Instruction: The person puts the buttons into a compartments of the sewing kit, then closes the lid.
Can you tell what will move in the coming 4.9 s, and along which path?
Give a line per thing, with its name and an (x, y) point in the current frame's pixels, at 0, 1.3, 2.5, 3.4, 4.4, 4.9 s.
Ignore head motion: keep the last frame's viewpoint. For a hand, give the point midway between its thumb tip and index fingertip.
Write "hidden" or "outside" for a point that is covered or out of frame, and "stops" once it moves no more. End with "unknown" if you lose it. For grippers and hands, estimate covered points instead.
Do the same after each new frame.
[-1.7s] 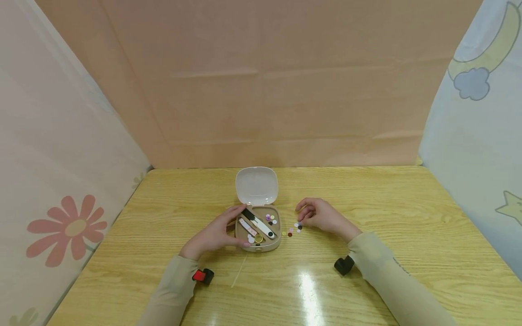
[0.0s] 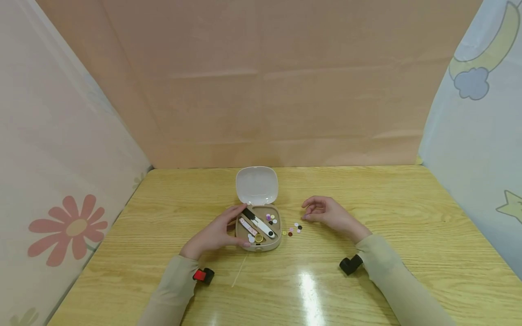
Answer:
blue button: (303, 217) (303, 209) (288, 212) (281, 211) (275, 212) (274, 211)
right hand: (309, 215) (309, 202) (292, 205) (284, 205) (278, 207) (279, 205)

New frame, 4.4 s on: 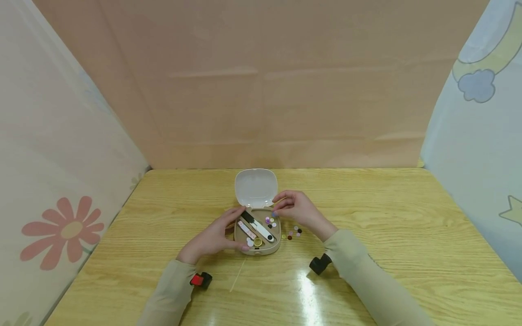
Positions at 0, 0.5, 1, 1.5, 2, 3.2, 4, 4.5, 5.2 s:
right hand: (277, 209) (278, 208) (280, 206) (292, 204) (300, 206) (307, 221) (305, 226) stops

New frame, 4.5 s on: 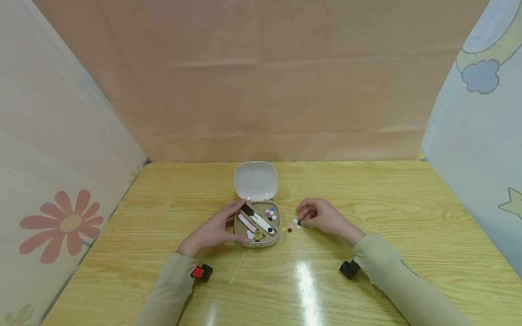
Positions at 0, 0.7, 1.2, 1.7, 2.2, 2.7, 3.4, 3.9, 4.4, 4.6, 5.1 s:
black button: (299, 223) (299, 223) (300, 223) (301, 221) (305, 218) (306, 218) (307, 216) (304, 215) (298, 213) (296, 212) (289, 212)
right hand: (304, 220) (303, 221) (303, 222) (304, 220) (309, 215) (310, 214) (311, 211) (309, 209) (304, 207) (302, 207) (294, 206)

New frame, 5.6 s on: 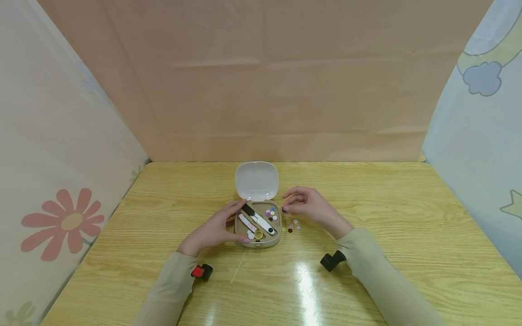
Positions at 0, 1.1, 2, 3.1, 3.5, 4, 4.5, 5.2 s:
black button: (284, 210) (269, 207) (264, 212) stops
right hand: (288, 204) (272, 202) (270, 205) (277, 201) (288, 201) (299, 209) (305, 214) (306, 219)

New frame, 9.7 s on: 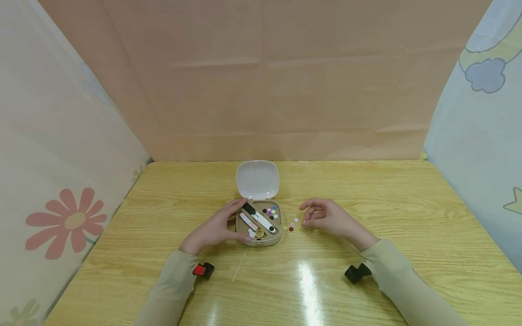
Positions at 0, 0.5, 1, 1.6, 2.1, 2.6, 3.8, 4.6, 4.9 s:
off-white button: (304, 223) (306, 221) (305, 221) (299, 218) (293, 216) (286, 217) (278, 220) stops
right hand: (307, 219) (309, 217) (308, 215) (302, 212) (297, 210) (289, 210) (281, 213) (281, 212) (284, 211)

